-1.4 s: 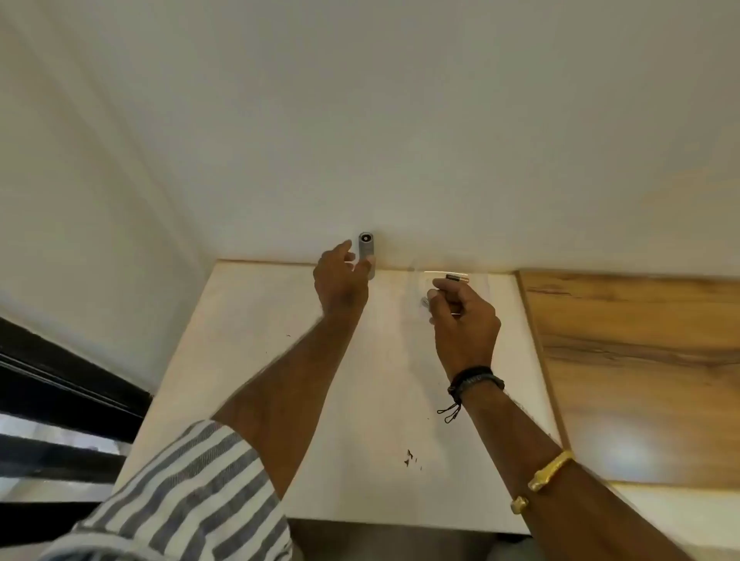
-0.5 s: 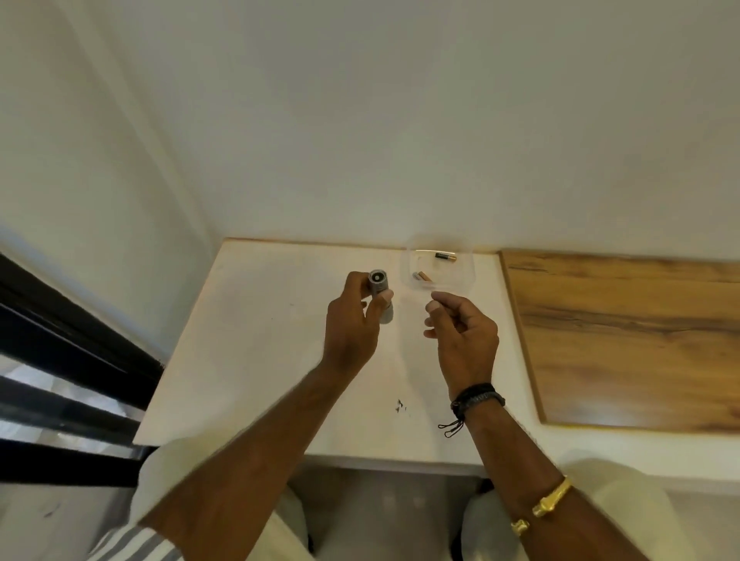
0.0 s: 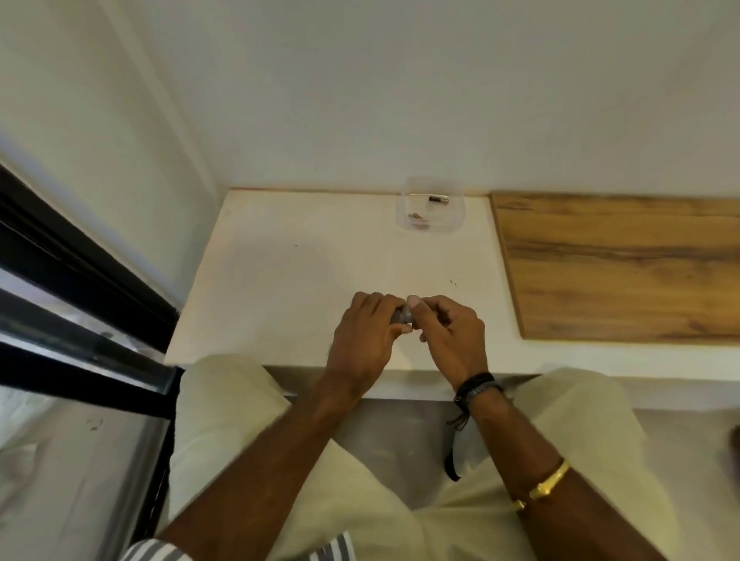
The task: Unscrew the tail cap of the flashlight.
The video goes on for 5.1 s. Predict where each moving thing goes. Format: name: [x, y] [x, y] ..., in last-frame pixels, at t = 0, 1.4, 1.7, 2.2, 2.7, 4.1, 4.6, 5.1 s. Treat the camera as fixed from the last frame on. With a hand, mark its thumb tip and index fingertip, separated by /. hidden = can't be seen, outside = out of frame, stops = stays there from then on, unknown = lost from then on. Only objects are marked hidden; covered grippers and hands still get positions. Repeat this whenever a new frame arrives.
gray flashlight body: [384, 313] [376, 330] [375, 333] [375, 333] [376, 333] [377, 329] [376, 328] [383, 321]
flashlight tail cap: [408, 313] [402, 328] [405, 333] [405, 333] [407, 332] [406, 327] [406, 328] [447, 300]
left hand: [408, 321]/[402, 306] [396, 334]/[394, 322] [393, 336]/[392, 323] [394, 335]/[391, 320] [394, 336]/[392, 320] [392, 332]/[394, 318] [390, 331]/[391, 320] [388, 326]/[394, 314]
right hand: [416, 298]/[410, 307] [404, 317]/[405, 322] [408, 338]/[401, 319] [407, 337]/[402, 321] [405, 336]/[403, 323] [401, 335]/[400, 308] [410, 333]/[403, 317] [443, 304]/[450, 291]

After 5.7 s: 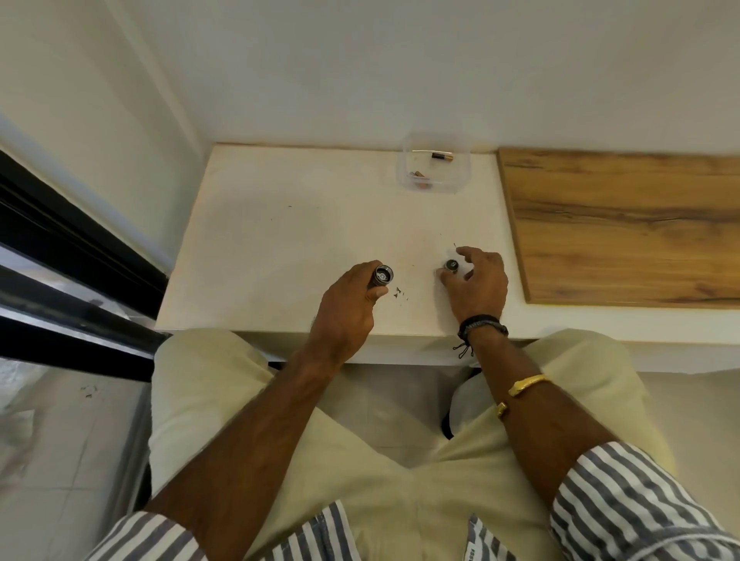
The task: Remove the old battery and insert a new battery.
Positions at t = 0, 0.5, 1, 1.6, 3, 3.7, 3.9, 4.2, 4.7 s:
gray flashlight body: [377, 280] [377, 289] [368, 279] [351, 260] stops
black battery holder: [383, 275] [402, 295] [411, 288] [419, 278] [403, 291] [403, 301] [401, 297] stops
left hand: [377, 286]/[380, 270] [377, 296]/[392, 279] [372, 285]/[382, 269] [354, 260]/[353, 245] [394, 291]/[393, 273] [402, 306]/[404, 284] [401, 299]/[402, 280] [397, 294]/[395, 275] [390, 292]/[399, 286]
right hand: [442, 267]/[458, 253] [414, 285]/[404, 284] [419, 289]/[416, 285] [432, 282]/[428, 280] [410, 288]/[407, 288] [408, 298]/[407, 298] [412, 298]/[408, 293] [408, 294]/[407, 290] [454, 275]/[457, 272]

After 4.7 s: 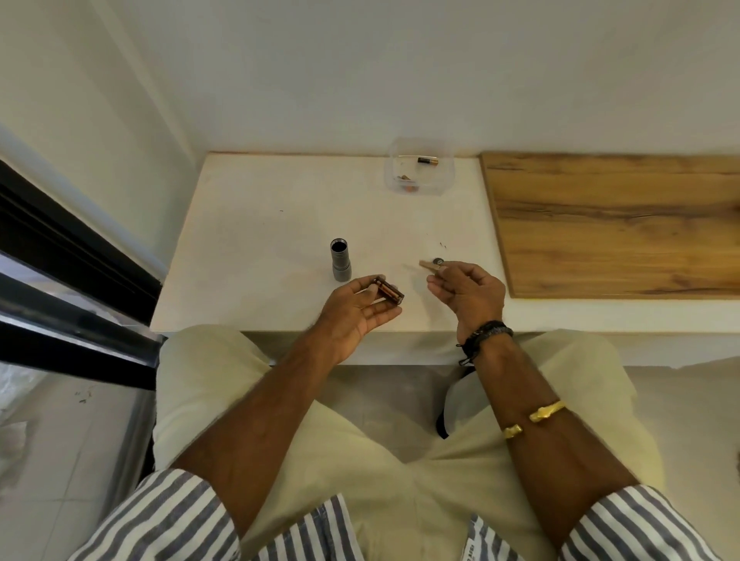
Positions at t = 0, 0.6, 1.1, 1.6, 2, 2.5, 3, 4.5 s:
copper-colored battery: [430, 267] [444, 259] [436, 258] [441, 262] stops
copper-colored battery: [390, 288] [388, 289] [386, 289] [395, 294] [397, 295] [411, 280] [424, 266] [450, 264]
left hand: [377, 290]/[386, 284] [380, 289]/[386, 278] [379, 289]/[387, 274] [385, 295]/[387, 276] [387, 293]/[392, 274] [383, 287]/[382, 272] [370, 288]/[375, 271] [381, 291]/[384, 274]
right hand: [439, 272]/[442, 269] [450, 267]/[451, 263] [435, 266]/[433, 263] [396, 293]/[396, 286] [396, 296]/[398, 286] [394, 286]/[397, 282] [433, 274]/[437, 267] [391, 290]/[391, 286]

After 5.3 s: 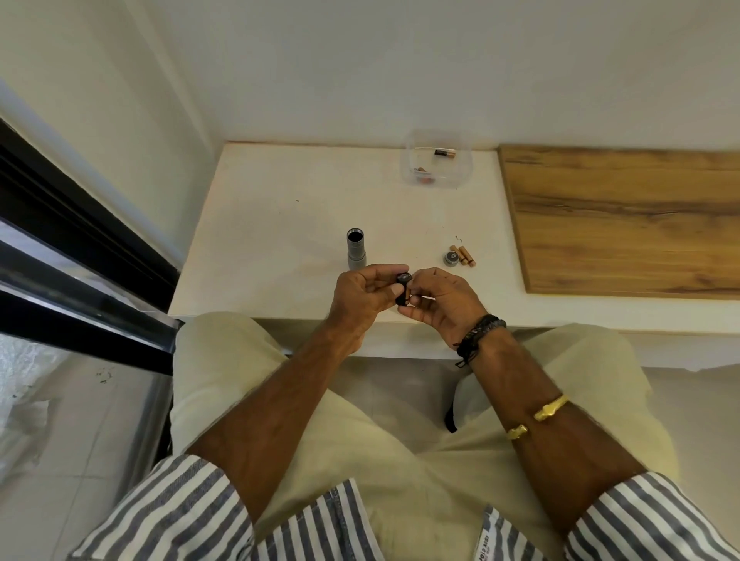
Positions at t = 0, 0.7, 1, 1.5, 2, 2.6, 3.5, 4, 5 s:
black battery holder: [402, 289] [412, 292] [416, 295] [409, 294] [415, 296] [398, 285] [394, 294] [388, 297] [407, 276]
copper-colored battery: [408, 293] [418, 295] [421, 297] [415, 296] [420, 299] [403, 283] [399, 293] [400, 290] [478, 247]
left hand: [398, 288]/[402, 269] [408, 288]/[416, 271] [412, 289]/[418, 273] [407, 287]/[413, 272] [411, 292]/[417, 276] [393, 275]/[396, 269] [393, 285]/[393, 281] [390, 280]/[390, 278] [398, 276]/[404, 267]
right hand: [408, 288]/[408, 283] [421, 292]/[421, 286] [426, 294]/[426, 285] [417, 286]/[419, 284] [425, 294]/[427, 285] [410, 287]/[401, 271] [387, 299]/[394, 269] [393, 297]/[390, 284] [482, 256]/[479, 246]

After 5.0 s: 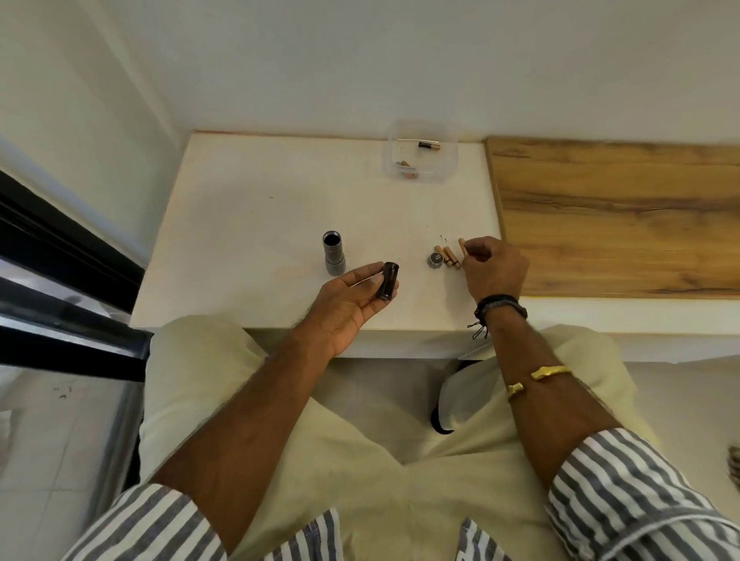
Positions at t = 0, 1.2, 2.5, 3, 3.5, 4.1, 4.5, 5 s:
black battery holder: [388, 281] [388, 267] [390, 262] [386, 268] [373, 280] [388, 294] [387, 292] [389, 275]
copper-colored battery: [407, 167] [407, 167] [412, 130] [397, 249] [398, 278] [393, 295] [386, 290] [387, 274]
left hand: [379, 281]/[385, 271] [379, 269]/[385, 256] [381, 264]/[387, 250] [380, 269]/[385, 252] [367, 283]/[371, 264] [380, 293]/[382, 278] [381, 292]/[385, 276] [384, 274]/[385, 261]
right hand: [468, 257]/[465, 246] [421, 155]/[412, 150] [408, 148]/[406, 139] [410, 256]/[405, 246] [416, 290]/[407, 275] [405, 294]/[393, 283] [394, 301]/[393, 293] [411, 267]/[410, 261]

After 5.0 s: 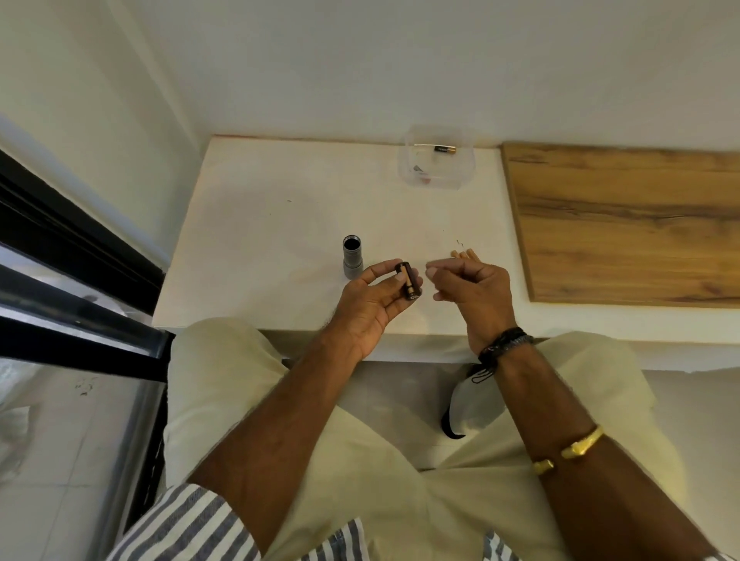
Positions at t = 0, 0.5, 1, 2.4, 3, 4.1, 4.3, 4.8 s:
black battery holder: [408, 280] [394, 263] [404, 276] [409, 300] [408, 302] [403, 270] stops
orange and silver battery: [420, 172] [420, 172] [420, 170] [419, 299] [414, 306] [402, 265] [401, 262] [394, 264]
left hand: [404, 278]/[404, 266] [392, 259]/[393, 251] [399, 272]/[404, 266] [405, 299]/[406, 294] [405, 301]/[403, 295] [404, 270]/[405, 266] [400, 267]/[404, 263] [397, 264]/[404, 264]
right hand: [431, 272]/[430, 266] [432, 167]/[430, 163] [417, 166]/[427, 162] [429, 294]/[432, 284] [422, 297]/[421, 285] [435, 234]/[433, 228] [445, 182]/[444, 179] [450, 148]/[440, 141]

